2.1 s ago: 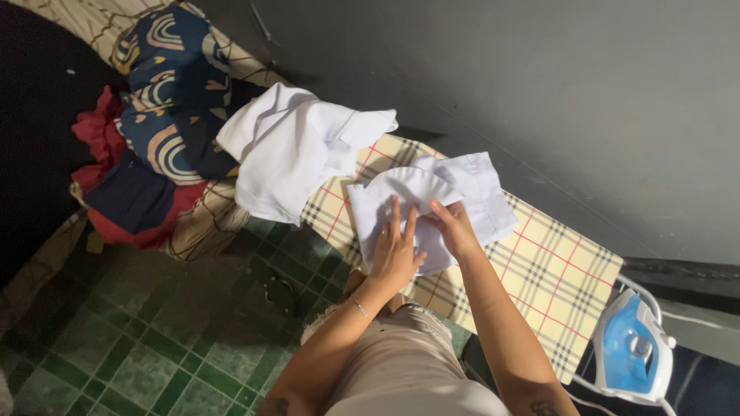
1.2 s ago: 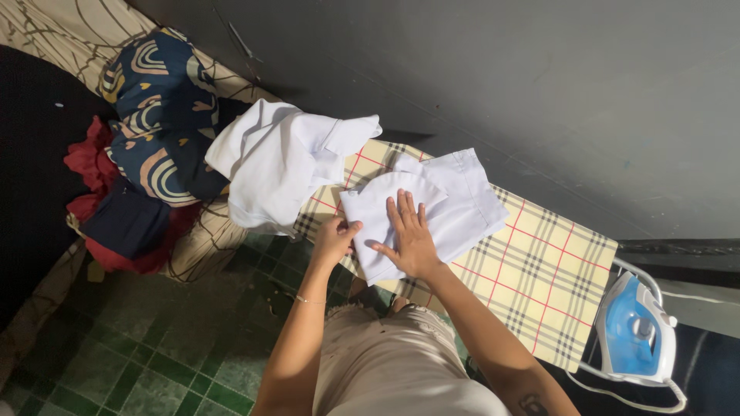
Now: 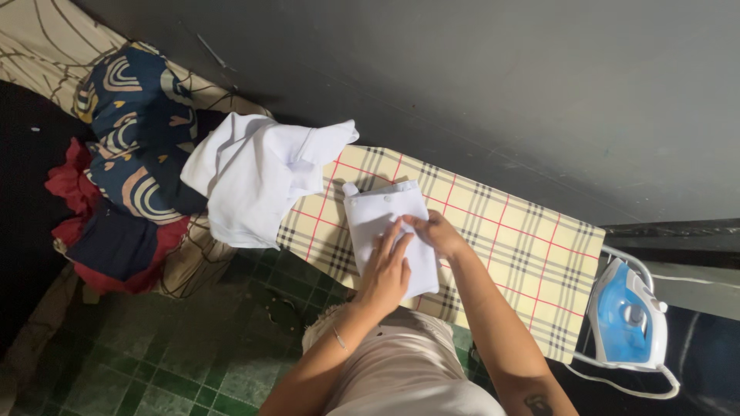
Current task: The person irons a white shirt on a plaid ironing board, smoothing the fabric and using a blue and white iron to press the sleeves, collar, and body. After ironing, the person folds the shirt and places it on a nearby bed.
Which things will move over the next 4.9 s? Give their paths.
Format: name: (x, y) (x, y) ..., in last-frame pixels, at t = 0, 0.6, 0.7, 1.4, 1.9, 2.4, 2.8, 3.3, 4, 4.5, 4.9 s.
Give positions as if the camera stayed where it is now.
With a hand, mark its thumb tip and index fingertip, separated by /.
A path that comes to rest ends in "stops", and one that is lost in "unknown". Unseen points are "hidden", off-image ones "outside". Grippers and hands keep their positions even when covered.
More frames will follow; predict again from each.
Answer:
folded white shirt: (391, 238) (390, 243) (388, 254) (315, 385) outside (70, 398) (11, 371) outside (40, 316) stops
white short-sleeved collared shirt: (259, 176) (259, 176) (259, 176) (259, 176) (259, 176) (259, 176) (259, 176) (259, 176) (259, 176) (259, 176) (256, 212)
left hand: (409, 261)/(409, 234) (393, 251)/(350, 224) (387, 253)/(355, 230) (294, 407)/(293, 386) outside outside outside outside (39, 363)/(14, 355) (166, 289)/(154, 271) (236, 261)/(193, 232)
right hand: (408, 216)/(403, 222) (399, 222)/(428, 204) (395, 237)/(422, 221) (313, 370)/(307, 358) outside/(171, 414) (66, 381)/(63, 354) (7, 356)/(14, 336) outside (38, 330)/(24, 296) (182, 274)/(172, 249) (254, 269)/(256, 237)

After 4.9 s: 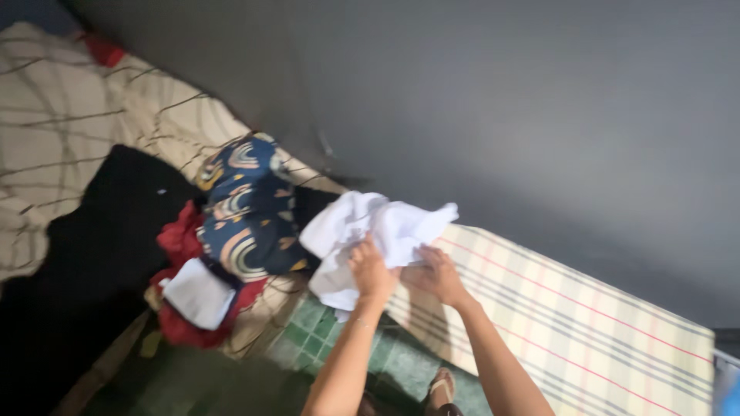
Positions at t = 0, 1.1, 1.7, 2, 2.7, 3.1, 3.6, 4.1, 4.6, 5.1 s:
white short-sleeved collared shirt: (370, 243) (556, 312) (516, 304) (513, 303) (560, 299) (540, 298) (548, 268) (591, 295) (589, 291) (647, 313)
left hand: (397, 268)/(366, 234) (529, 282)/(522, 276) (532, 335)/(531, 328) (568, 347)/(552, 348) (557, 273)/(564, 260) (566, 277)/(574, 263) (601, 240)/(611, 222) (618, 278)/(629, 263) (606, 273)/(616, 257) (590, 241)/(607, 226)
right hand: (416, 277)/(422, 247) (646, 348)/(631, 330) (589, 323)/(606, 310) (587, 318)/(593, 313) (580, 380)/(574, 348) (621, 315)/(611, 305) (622, 306)/(608, 310) (701, 308)/outside (702, 319)/(712, 319) outside

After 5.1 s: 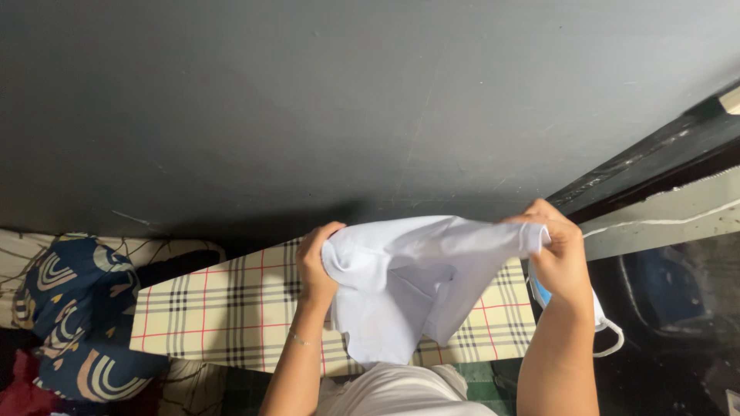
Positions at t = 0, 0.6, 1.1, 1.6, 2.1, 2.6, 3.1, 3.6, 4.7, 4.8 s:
white short-sleeved collared shirt: (410, 272) (396, 283) (378, 286) (386, 266) (406, 285) (392, 282) (377, 279) (369, 281) (367, 206) (362, 212)
left hand: (341, 242)/(341, 227) (335, 273)/(352, 267) (337, 272)/(355, 250) (382, 292)/(390, 276) (403, 313)/(430, 301) (398, 309)/(374, 257) (324, 256)/(321, 254) (309, 281)/(306, 280) (269, 233)/(295, 225) (254, 242)/(285, 226)
right hand: (512, 238)/(507, 225) (463, 223)/(455, 221) (447, 252)/(441, 250) (383, 296)/(379, 269) (395, 265)/(388, 242) (410, 286)/(409, 281) (435, 261)/(438, 260) (439, 307)/(445, 284) (518, 203)/(518, 195) (514, 222)/(511, 212)

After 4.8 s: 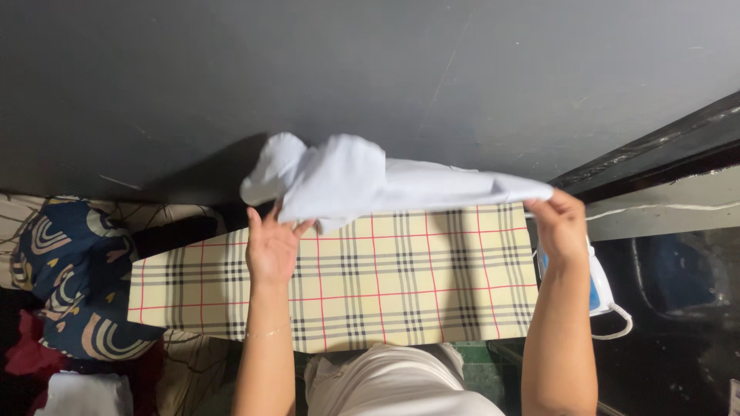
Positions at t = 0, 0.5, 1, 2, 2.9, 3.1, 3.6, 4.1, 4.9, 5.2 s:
white short-sleeved collared shirt: (370, 185) (385, 242) (386, 254) (377, 244) (377, 241) (379, 240) (377, 251) stops
blue and white iron: (587, 281) (587, 281) (587, 281) (587, 281) (587, 281) (587, 281) (587, 281) (587, 281) (579, 272) (577, 270)
left hand: (254, 213)/(287, 196) (321, 283)/(323, 272) (322, 309)/(324, 301) (304, 261)/(295, 261) (327, 247)/(322, 243) (328, 245)/(323, 242) (308, 315)/(324, 314) (353, 274)/(362, 268) (435, 293)/(417, 252) (425, 287)/(397, 246)
right hand: (530, 202)/(529, 191) (487, 287)/(482, 284) (487, 306)/(492, 302) (463, 229)/(473, 221) (461, 234)/(464, 224) (462, 234)/(465, 224) (462, 233)/(464, 223) (466, 246)/(466, 233) (586, 270)/(607, 262) (575, 267)/(602, 265)

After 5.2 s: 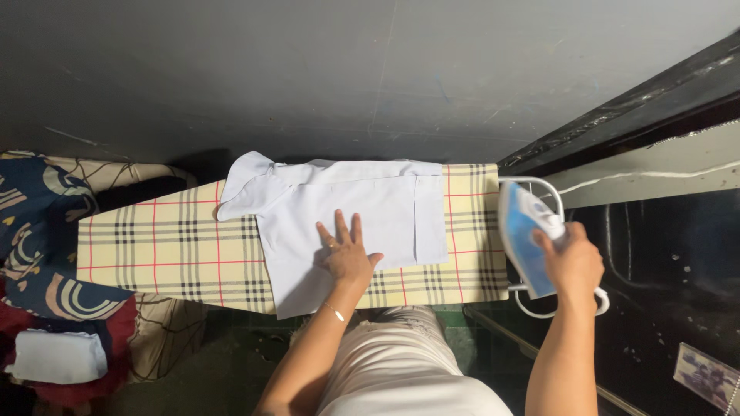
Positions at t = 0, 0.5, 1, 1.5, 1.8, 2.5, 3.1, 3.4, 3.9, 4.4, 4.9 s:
white short-sleeved collared shirt: (341, 222) (341, 222) (341, 222) (329, 219) (333, 218) (329, 216) (326, 215) (328, 215) (333, 220) stops
blue and white iron: (532, 237) (436, 226) (373, 206) (309, 209) (282, 217) (295, 247) (244, 243) (282, 247) (348, 280) (308, 252) (392, 267)
left hand: (383, 256)/(355, 214) (356, 250)/(321, 217) (312, 264)/(267, 237) (270, 274)/(263, 274) (267, 281)/(262, 286) (263, 280)/(259, 284) (266, 279)/(262, 284) (268, 279)/(263, 285) (269, 281)/(262, 282) (264, 229)/(257, 234) (259, 234)/(253, 241)
right hand: (534, 235)/(562, 232) (437, 228)/(460, 225) (380, 213)/(402, 195) (321, 217)/(332, 190) (291, 230)/(296, 199) (303, 258)/(310, 226) (247, 251)/(253, 224) (284, 240)/(305, 230) (361, 282)/(374, 269) (309, 258)/(327, 240) (397, 271)/(413, 253)

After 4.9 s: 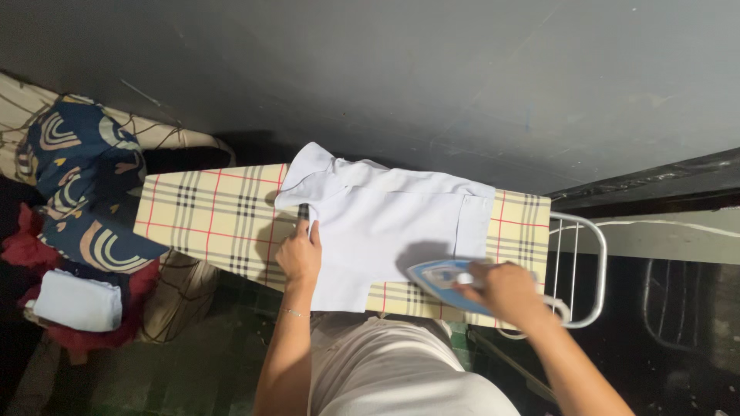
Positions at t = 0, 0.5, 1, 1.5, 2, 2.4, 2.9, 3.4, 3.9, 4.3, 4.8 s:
blue and white iron: (456, 284) (464, 253) (411, 223) (464, 231) (408, 274) (348, 281) (317, 289) (361, 306) (475, 285) (524, 269) (530, 253)
left hand: (316, 223)/(308, 227) (309, 220)/(304, 227) (308, 222)/(302, 230) (308, 224)/(303, 230) (310, 223)/(303, 218) (304, 228)/(299, 221) (307, 229)/(302, 222) (308, 225)/(303, 220) (380, 246)/(382, 233) (460, 276)/(471, 258) (422, 307)/(421, 304)
right hand: (456, 290)/(471, 274) (463, 262)/(481, 246) (403, 222)/(430, 217) (457, 222)/(485, 222) (408, 287)/(429, 271) (341, 296)/(362, 281) (305, 318)/(319, 289) (349, 320)/(367, 301) (480, 271)/(496, 272) (531, 266)/(534, 270) (545, 257)/(541, 258)

